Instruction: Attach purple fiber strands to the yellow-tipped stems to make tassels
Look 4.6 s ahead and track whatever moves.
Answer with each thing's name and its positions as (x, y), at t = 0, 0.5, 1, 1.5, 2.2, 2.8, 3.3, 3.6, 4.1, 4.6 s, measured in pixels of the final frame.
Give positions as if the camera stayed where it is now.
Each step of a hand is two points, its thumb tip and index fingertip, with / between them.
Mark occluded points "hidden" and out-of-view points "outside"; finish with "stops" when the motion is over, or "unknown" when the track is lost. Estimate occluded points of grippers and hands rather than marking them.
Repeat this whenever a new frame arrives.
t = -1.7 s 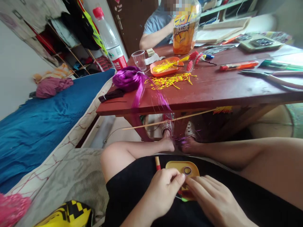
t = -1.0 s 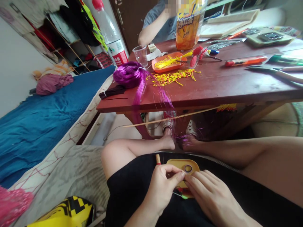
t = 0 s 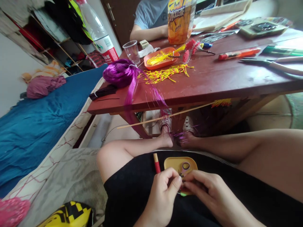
left hand: (182, 176)/(179, 189) (182, 169)/(178, 183) (182, 178)/(187, 186) (182, 167)/(180, 180) (187, 169)/(180, 178) (182, 172)/(184, 187) (182, 170)/(182, 184) (181, 169)/(181, 183) (179, 168)/(180, 182) (180, 165)/(182, 179)
right hand: (185, 182)/(187, 191) (183, 178)/(184, 185) (182, 178)/(188, 183) (182, 174)/(186, 177) (189, 179)/(181, 180) (183, 173)/(185, 182) (184, 178)/(186, 186) (184, 178)/(183, 181) (182, 177)/(182, 181) (182, 177)/(181, 181)

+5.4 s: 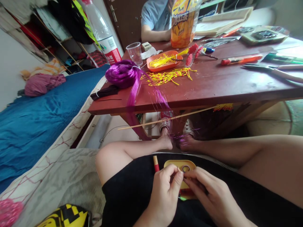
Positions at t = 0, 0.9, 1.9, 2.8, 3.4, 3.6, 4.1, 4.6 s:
thin wire stem with yellow and green tips: (182, 185) (183, 186) (183, 185) (184, 183) (183, 184) (184, 183) (188, 183) (171, 169)
left hand: (183, 170)/(184, 181) (184, 171)/(184, 180) (181, 174)/(181, 180) (181, 173)/(183, 188) (183, 171)/(183, 186) (185, 172)/(184, 187) (182, 171)/(185, 188) (165, 162)/(165, 174)
right hand: (186, 180)/(184, 184) (187, 179)/(183, 186) (187, 178)/(183, 182) (184, 181)/(186, 184) (183, 181)/(185, 185) (184, 183)/(186, 186) (184, 181)/(186, 186) (176, 196)/(175, 194)

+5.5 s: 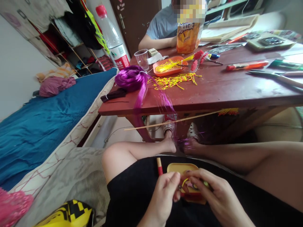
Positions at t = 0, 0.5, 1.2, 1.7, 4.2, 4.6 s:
thin wire stem with yellow and green tips: (185, 183) (189, 182) (184, 179) (190, 187) outside outside
wooden spool of red thread: (160, 167) (160, 167) (160, 167) (160, 167) hidden outside
left hand: (180, 172)/(188, 185) (185, 185)/(185, 189) (179, 178)/(182, 186) (191, 195)/(196, 200) outside outside
right hand: (190, 179)/(187, 182) (197, 175)/(191, 181) (198, 192)/(189, 193) (193, 181)/(186, 182) outside (195, 224)/outside

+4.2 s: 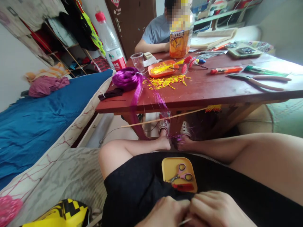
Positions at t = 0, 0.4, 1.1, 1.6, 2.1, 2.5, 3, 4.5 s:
thin wire stem with yellow and green tips: (186, 221) (193, 220) (193, 209) (225, 187) (249, 165) (214, 167) (174, 165) (171, 179)
wooden spool of red thread: hidden outside outside (182, 199) (145, 161) (148, 160) (153, 159) (153, 159)
small pink-handled scissors: (180, 175) (180, 175) (180, 175) (180, 175) (180, 175) (180, 175) (180, 175) (188, 191)
left hand: (198, 221)/outside outside outside (204, 219)/(189, 186) (144, 153)/(149, 154) (157, 158)/(156, 150) (168, 162)/(170, 175) (166, 167)/(164, 177)
right hand: (184, 212)/outside (183, 203)/(193, 219) (183, 189)/(191, 203) (217, 170)/(218, 182) (244, 150)/(249, 166) (215, 154)/(215, 165) (189, 168)/(186, 173) (182, 199)/(187, 198)

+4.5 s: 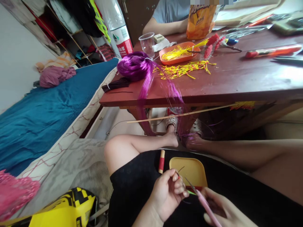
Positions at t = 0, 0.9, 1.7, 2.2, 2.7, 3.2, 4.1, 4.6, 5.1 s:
thin wire stem with yellow and green tips: (182, 183) (179, 177) (179, 176) (179, 176) (179, 178) (165, 171) (181, 184) (185, 184) (183, 182)
small pink-handled scissors: (201, 198) (189, 188) (189, 188) (189, 187) (189, 186) (195, 176) (192, 174) stops
red lighter: (193, 189) (193, 189) (193, 189) (193, 189) (193, 189) (193, 189) (205, 182) (191, 184) (190, 185)
left hand: (176, 170)/(173, 180) (175, 172)/(173, 179) (175, 172)/(174, 179) (175, 172)/(173, 179) (177, 172)/(176, 176) (164, 158)/(163, 167) (178, 172)/(175, 183) (182, 177)/(177, 190) (183, 179)/(176, 190)
right hand: (195, 209)/(200, 206) (188, 193)/(190, 198) (188, 192)/(187, 198) (188, 190)/(183, 190) (185, 186)/(191, 202) (207, 181)/(203, 175) (210, 188)/(201, 183) (189, 169)/(193, 193) (186, 170)/(191, 187)

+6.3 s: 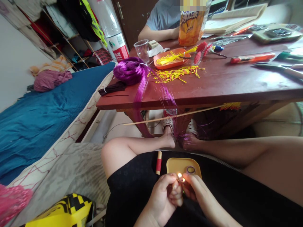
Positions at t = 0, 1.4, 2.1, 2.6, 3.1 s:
thin wire stem with yellow and green tips: (178, 182) (175, 174) (178, 183) (178, 183) (175, 182)
red lighter: (186, 184) hidden (190, 191) stops
left hand: (177, 178)/(172, 189) (170, 174)/(174, 187) (173, 172)/(178, 177) (178, 175)/(180, 179) (175, 169)/(176, 174)

